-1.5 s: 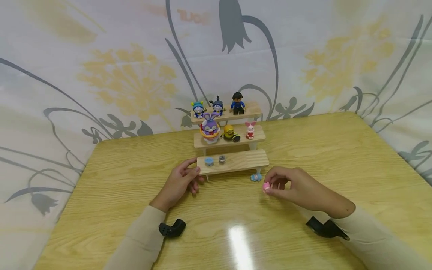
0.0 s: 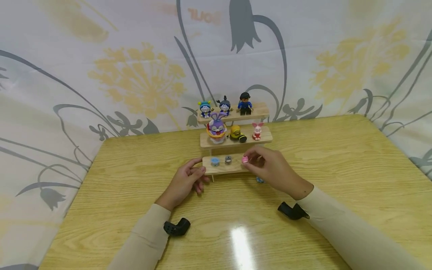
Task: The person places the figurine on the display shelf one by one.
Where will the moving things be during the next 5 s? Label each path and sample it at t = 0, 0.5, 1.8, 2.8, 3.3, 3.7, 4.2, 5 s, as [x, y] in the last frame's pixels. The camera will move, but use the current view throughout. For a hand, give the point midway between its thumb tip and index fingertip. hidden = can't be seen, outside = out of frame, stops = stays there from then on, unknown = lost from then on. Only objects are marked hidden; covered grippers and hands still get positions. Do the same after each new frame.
right hand: [245, 163] [241, 160] [241, 160] [241, 159] [244, 159] [249, 161] [264, 163] [264, 177]

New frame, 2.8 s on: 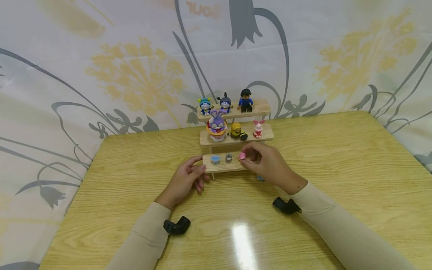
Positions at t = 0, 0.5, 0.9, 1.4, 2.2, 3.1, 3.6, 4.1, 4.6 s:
small light blue figurine: [260, 178] [260, 178] [260, 178] [260, 178] [262, 176] [263, 176] [263, 179] [264, 186] [265, 184]
right hand: [242, 158] [245, 157] [250, 159] [265, 161] [265, 175] [265, 178] [264, 181] stops

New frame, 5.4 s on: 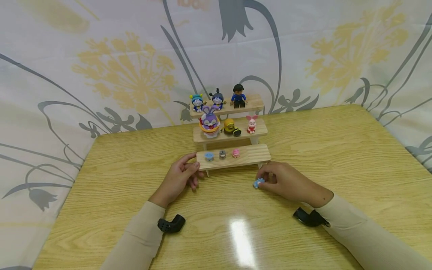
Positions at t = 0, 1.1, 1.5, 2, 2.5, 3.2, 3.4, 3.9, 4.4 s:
small light blue figurine: [259, 182] [256, 178] [257, 173] [258, 169] [257, 163] [251, 154] [250, 152] stops
right hand: [259, 184] [257, 179] [257, 175] [258, 170] [256, 165] [250, 154] stops

